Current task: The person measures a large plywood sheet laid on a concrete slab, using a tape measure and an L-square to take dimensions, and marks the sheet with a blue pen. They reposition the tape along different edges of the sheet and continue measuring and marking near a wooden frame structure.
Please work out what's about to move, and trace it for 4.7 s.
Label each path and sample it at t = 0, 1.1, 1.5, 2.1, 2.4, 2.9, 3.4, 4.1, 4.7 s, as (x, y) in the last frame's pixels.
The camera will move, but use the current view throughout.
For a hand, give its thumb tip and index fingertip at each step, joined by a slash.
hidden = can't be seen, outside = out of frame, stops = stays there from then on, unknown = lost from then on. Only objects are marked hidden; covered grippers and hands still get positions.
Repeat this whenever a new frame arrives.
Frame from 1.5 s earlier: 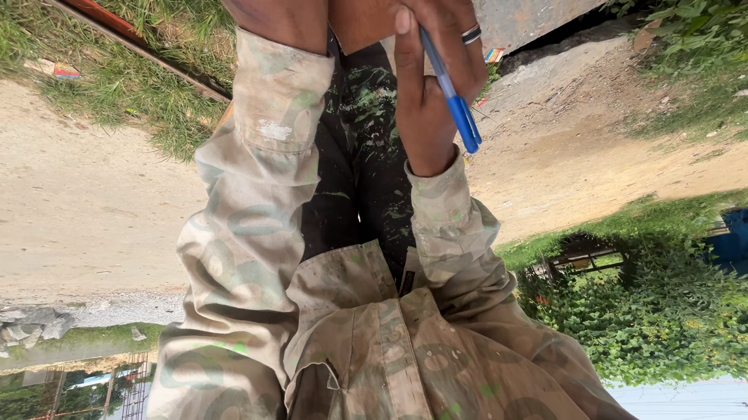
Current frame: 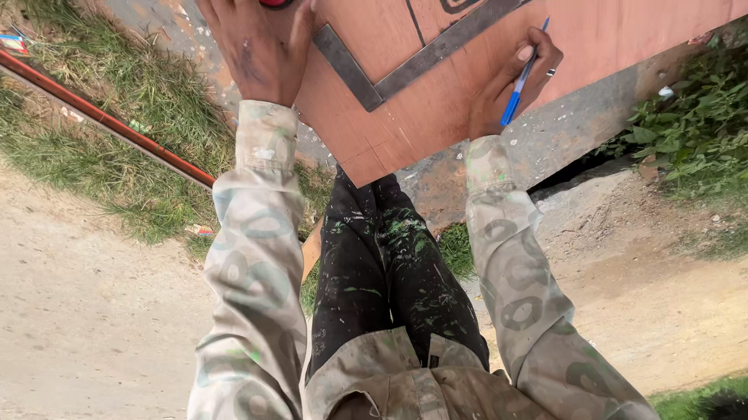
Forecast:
blue pen: (522, 77) (564, 154) (473, 274) outside outside hidden hidden hidden hidden
red and black tape measure: hidden hidden (187, 383) outside outside hidden hidden hidden hidden
right hand: (528, 36)/(527, 24) (573, 96)/(549, 80) (446, 267)/(430, 253) outside outside unknown

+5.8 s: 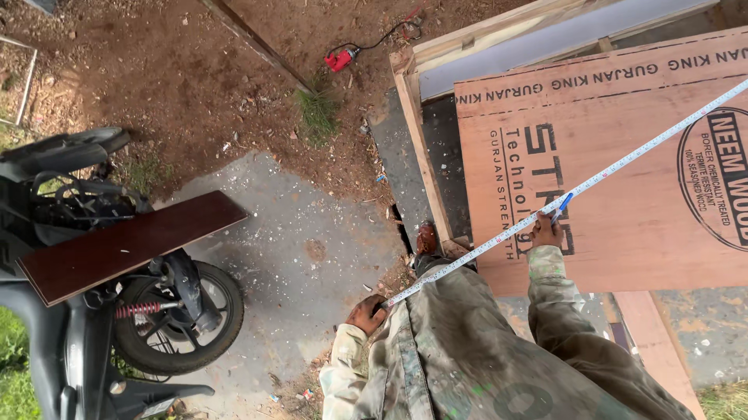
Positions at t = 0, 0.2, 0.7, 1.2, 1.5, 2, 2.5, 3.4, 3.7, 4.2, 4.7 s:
blue pen: (561, 208) (569, 189) (585, 178) (523, 215) (514, 209) (519, 131) (482, 130) (581, 168) (585, 183) stops
red and black tape measure: (378, 308) (358, 284) (368, 214) (418, 129) (460, 82) (476, 112) (448, 138) (439, 127) (453, 107) (458, 98) (467, 95)
left hand: (384, 307)/(385, 296) (363, 285)/(366, 276) (380, 214)/(382, 212) (443, 127)/(441, 135) (485, 87)/(475, 90) (491, 109)/(486, 111) (455, 133)/(451, 130) (448, 122)/(444, 131) (462, 102)/(457, 110) (466, 96)/(463, 102) (474, 95)/(471, 98)
right hand: (538, 204)/(542, 212) (551, 184)/(552, 191) (581, 170)/(570, 169) (520, 203)/(509, 203) (511, 200)/(505, 199) (517, 122)/(513, 124) (477, 124)/(471, 129) (565, 162)/(568, 176) (561, 177)/(569, 196) stops

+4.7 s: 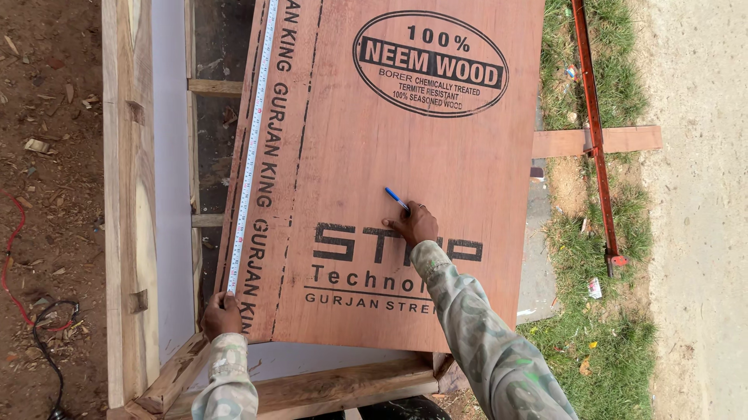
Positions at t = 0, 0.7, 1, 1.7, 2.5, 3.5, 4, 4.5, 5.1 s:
blue pen: (397, 199) (391, 209) (280, 270) (241, 268) (242, 266) (242, 268) (257, 268) (422, 239) (475, 177)
red and black tape measure: (227, 304) (227, 302) (224, 304) (227, 304) (222, 345) (222, 362) stops
left hand: (229, 295)/(231, 298) (227, 289)/(226, 294) (227, 290)/(225, 297) (230, 291)/(226, 299) (226, 331)/(225, 339) (224, 349)/(221, 352) (223, 344)/(221, 348) (222, 344)/(217, 347) (221, 335)/(213, 339)
right hand: (383, 222)/(407, 220) (377, 225)/(394, 228) (287, 278)/(288, 279) (234, 284)/(239, 289) (233, 283)/(238, 288) (235, 283)/(238, 286) (257, 271)/(259, 275) (417, 236)/(403, 240) (457, 177)/(469, 168)

